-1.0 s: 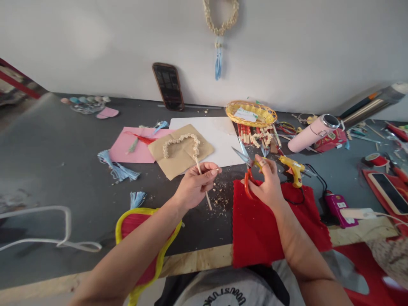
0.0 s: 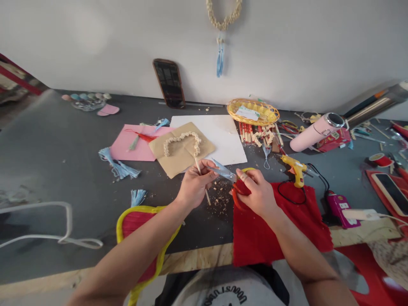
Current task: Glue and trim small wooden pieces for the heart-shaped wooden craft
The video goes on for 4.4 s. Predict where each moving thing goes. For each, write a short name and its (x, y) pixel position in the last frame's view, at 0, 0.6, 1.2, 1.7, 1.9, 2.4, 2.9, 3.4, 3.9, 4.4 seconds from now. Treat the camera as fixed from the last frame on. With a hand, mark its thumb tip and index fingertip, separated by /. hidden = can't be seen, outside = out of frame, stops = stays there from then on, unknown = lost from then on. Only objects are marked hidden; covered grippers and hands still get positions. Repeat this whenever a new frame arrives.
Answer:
thin wooden stick: (203, 181) (205, 183) (207, 185) (209, 189) stops
left hand: (222, 171)/(213, 168) (222, 171)/(219, 171) (225, 172)/(220, 174) (224, 177)/(219, 178) stops
right hand: (234, 189)/(235, 170) (232, 191)/(235, 168) (232, 194)/(235, 169) (232, 194)/(235, 169) (231, 195)/(234, 169) (233, 193)/(234, 172) (231, 196)/(234, 170) (231, 196)/(233, 171) (230, 198)/(233, 172) (235, 191)/(238, 170)

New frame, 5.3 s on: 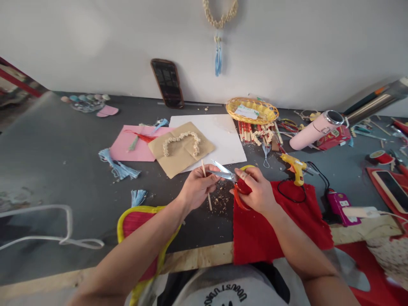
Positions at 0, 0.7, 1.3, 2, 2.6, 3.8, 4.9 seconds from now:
scissors with red and yellow handles: (235, 179) (242, 176) (236, 178) (245, 172) (246, 169) (248, 165) (248, 165)
thin wooden stick: (207, 184) (206, 184) (205, 182) (203, 182) (201, 183) (201, 179) (198, 175)
left hand: (224, 176)/(219, 175) (224, 174)/(220, 173) (222, 174)/(218, 172) (225, 177)/(220, 176) (222, 173)/(217, 169) (209, 160)/(206, 154) (203, 158)/(202, 154)
right hand: (232, 190)/(234, 170) (236, 187)/(240, 166) (234, 189)/(235, 169) (238, 181)/(243, 164) (242, 176)/(247, 161) (222, 188)/(215, 185) (239, 170)/(235, 170)

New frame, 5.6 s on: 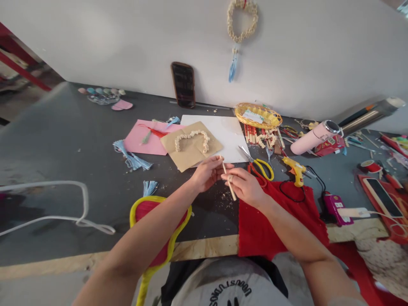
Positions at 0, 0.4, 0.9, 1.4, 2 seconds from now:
thin wooden stick: (229, 181) (238, 150) (259, 127) (246, 115) hidden
left hand: (224, 160)/(224, 161) (232, 172)/(234, 172) (233, 180)/(238, 181) (233, 176)/(237, 176) (231, 167)/(235, 170)
right hand: (229, 181)/(221, 175) (231, 156)/(230, 158) (243, 135)/(242, 135) (245, 128)/(242, 128) (226, 141)/(225, 144)

